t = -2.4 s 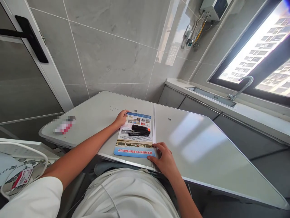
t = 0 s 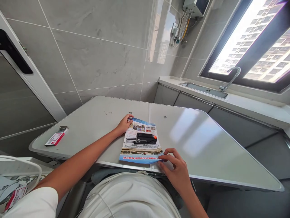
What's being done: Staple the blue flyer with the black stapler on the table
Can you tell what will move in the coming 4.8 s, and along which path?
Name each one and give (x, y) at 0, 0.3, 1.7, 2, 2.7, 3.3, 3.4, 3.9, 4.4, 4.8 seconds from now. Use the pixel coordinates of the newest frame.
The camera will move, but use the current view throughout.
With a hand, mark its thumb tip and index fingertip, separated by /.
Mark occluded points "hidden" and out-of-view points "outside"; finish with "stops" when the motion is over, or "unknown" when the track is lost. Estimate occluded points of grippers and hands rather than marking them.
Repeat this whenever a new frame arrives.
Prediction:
blue printed flyer: (140, 141) (141, 145) (148, 143) stops
black stapler with orange tip: (145, 139) (146, 139) (152, 136) (153, 132) (152, 134) (152, 134) (152, 134) (152, 134) (158, 131) (150, 139)
small strip of staples: (130, 112) (130, 112) hidden (133, 120) (142, 133) (142, 133) (142, 133) hidden hidden hidden
left hand: (134, 121)/(134, 118) (132, 125)/(133, 123) (128, 119)/(132, 120) (134, 119)/(135, 120) (141, 133)/(141, 134) (142, 135)/(142, 135) (142, 135)/(142, 135) (142, 135)/(142, 135) (140, 133)/(141, 134) (143, 137)/(142, 137)
right hand: (160, 161)/(158, 160) (158, 162)/(156, 157) (150, 137)/(149, 131) (153, 133)/(152, 128) (152, 136)/(149, 130) (152, 136)/(149, 129) (152, 135)/(149, 130) (151, 136)/(149, 130) (155, 132)/(155, 126) (149, 141)/(147, 133)

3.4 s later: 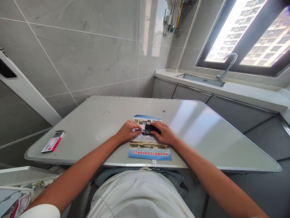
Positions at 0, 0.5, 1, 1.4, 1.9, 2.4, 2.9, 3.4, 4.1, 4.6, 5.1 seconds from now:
black stapler with orange tip: (152, 130) (152, 130) (158, 126) (151, 135) (173, 120) (172, 126) (171, 127) (169, 126) (167, 126) stops
left hand: (142, 131)/(142, 132) (142, 132)/(142, 132) (140, 130)/(141, 131) (143, 133)/(142, 133) (143, 135)/(143, 132) (144, 138)/(145, 133) (143, 140)/(146, 134) (143, 141)/(145, 136) stops
right hand: (152, 131)/(149, 125) (152, 132)/(149, 126) (155, 128)/(154, 122) (149, 137)/(147, 130) (172, 119)/(172, 114) (170, 127)/(167, 122) (168, 130)/(167, 125) (165, 131)/(164, 125) (165, 127)/(160, 123) stops

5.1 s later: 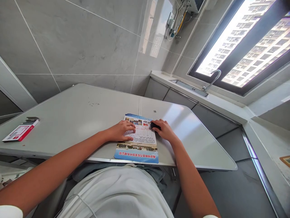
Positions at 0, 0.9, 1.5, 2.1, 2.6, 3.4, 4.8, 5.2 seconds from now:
black stapler with orange tip: (155, 127) (154, 127) (160, 124) (168, 127) (168, 127) (168, 127) (161, 123) (161, 123)
right hand: (154, 128)/(150, 123) (153, 129)/(151, 127) (159, 125)/(156, 119) (151, 128)/(149, 130) (151, 128)/(148, 130) (150, 129)/(147, 131) (158, 122)/(158, 117) (161, 125)/(163, 122)

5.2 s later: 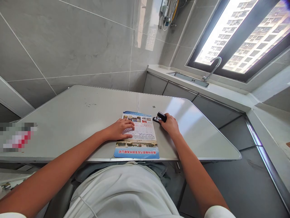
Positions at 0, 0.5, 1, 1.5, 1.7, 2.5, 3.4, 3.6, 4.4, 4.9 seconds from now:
blue printed flyer: (137, 134) (137, 134) (137, 134) (143, 135) (157, 132) (168, 133) (151, 137) (146, 137) (114, 129) (116, 126)
black stapler with orange tip: (161, 118) (157, 117) (141, 127) (146, 127) (159, 127) (169, 126) (152, 129) (146, 130) (119, 125) (119, 124)
small strip of staples: (154, 107) (154, 107) (154, 107) (154, 107) (154, 107) hidden (116, 102) stops
left hand: (132, 136)/(134, 131) (133, 136)/(135, 131) (133, 136)/(135, 126) (132, 126)/(133, 122) (129, 121)/(130, 122) (149, 107)/(155, 107) (118, 103)/(120, 100) (127, 111)/(128, 111) (112, 109)/(115, 105) (118, 113)/(120, 111)
right hand: (160, 120)/(163, 117) (159, 119)/(159, 118) (141, 130)/(141, 125) (148, 132)/(150, 129) (160, 130)/(159, 126) (170, 129)/(166, 121) (154, 132)/(151, 124) (148, 133)/(145, 125) (121, 130)/(122, 122) (130, 127)/(132, 125)

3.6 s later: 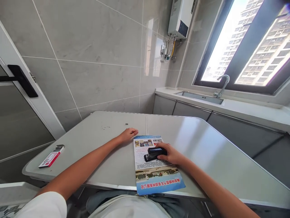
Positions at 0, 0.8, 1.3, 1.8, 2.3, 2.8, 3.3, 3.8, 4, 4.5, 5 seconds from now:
blue printed flyer: (155, 162) (124, 152) stops
black stapler with orange tip: (155, 154) (129, 147) (128, 147) (129, 147) (128, 147) (129, 148) (129, 148) (126, 145) (131, 131) (135, 132) (134, 138)
left hand: (137, 133)/(138, 133) (123, 131)/(126, 127) (128, 135)/(130, 133) (126, 133)/(128, 132) (125, 132)/(128, 132) (123, 132)/(127, 131) (121, 132)/(126, 133) (123, 128)/(126, 128) (123, 125)/(128, 127) (127, 128)/(130, 129) (123, 123)/(125, 126)
right hand: (157, 157)/(154, 147) (130, 152)/(131, 144) (139, 149)/(140, 148) (139, 149)/(138, 150) (138, 149)/(139, 153) (138, 149)/(141, 150) (135, 151)/(135, 142) (130, 149)/(126, 142) (135, 137)/(130, 130) (138, 138)/(130, 134) (135, 141)/(135, 137)

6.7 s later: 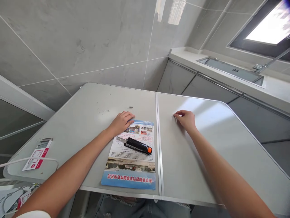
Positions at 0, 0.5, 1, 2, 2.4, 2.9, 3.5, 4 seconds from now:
blue printed flyer: (132, 154) (132, 154) (133, 151) (131, 149) (131, 149) (132, 149) (142, 154) (162, 156)
black stapler with orange tip: (138, 146) (138, 146) (138, 144) (137, 144) (138, 143) (140, 142) (149, 149) (170, 150)
left hand: (133, 121)/(136, 119) (132, 120)/(133, 122) (131, 118)/(130, 120) (130, 117)/(129, 119) (130, 117)/(128, 119) (130, 117)/(128, 119) (140, 120)/(139, 121) (155, 123)/(156, 123)
right hand: (174, 114)/(175, 114) (155, 160)/(154, 156) (155, 152)/(152, 144) (154, 177)/(151, 165) (154, 174)/(151, 165) (156, 165)/(150, 166) (165, 175)/(156, 176) (185, 177)/(178, 175)

